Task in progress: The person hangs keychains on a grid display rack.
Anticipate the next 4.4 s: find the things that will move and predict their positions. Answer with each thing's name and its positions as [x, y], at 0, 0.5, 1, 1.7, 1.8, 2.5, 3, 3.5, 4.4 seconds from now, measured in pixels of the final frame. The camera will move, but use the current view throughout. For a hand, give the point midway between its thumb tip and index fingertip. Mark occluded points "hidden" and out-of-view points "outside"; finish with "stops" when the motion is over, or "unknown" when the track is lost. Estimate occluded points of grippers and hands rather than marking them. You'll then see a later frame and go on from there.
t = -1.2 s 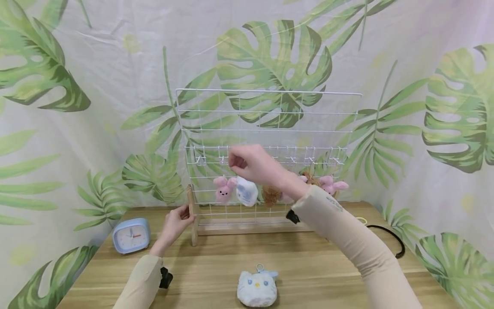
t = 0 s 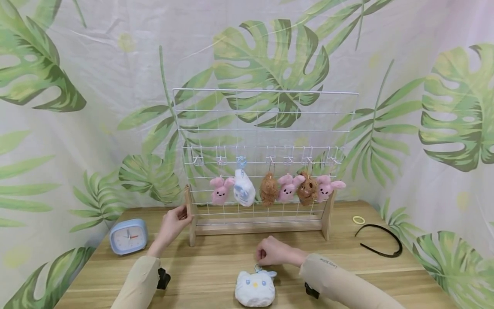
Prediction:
white and blue cat plush keychain: [255, 288] [254, 288] [255, 289] [254, 289] [254, 287] [254, 289] [254, 289] [251, 288] [222, 230]
right hand: [249, 262] [251, 263] [252, 268] [247, 258] [246, 254] [250, 267] [252, 266] [245, 257] [212, 204]

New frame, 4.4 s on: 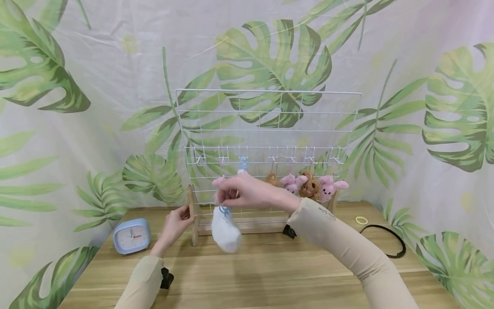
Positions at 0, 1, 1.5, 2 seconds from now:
white and blue cat plush keychain: [225, 230] [199, 189] stops
right hand: [214, 204] [185, 161] [187, 161] [192, 159]

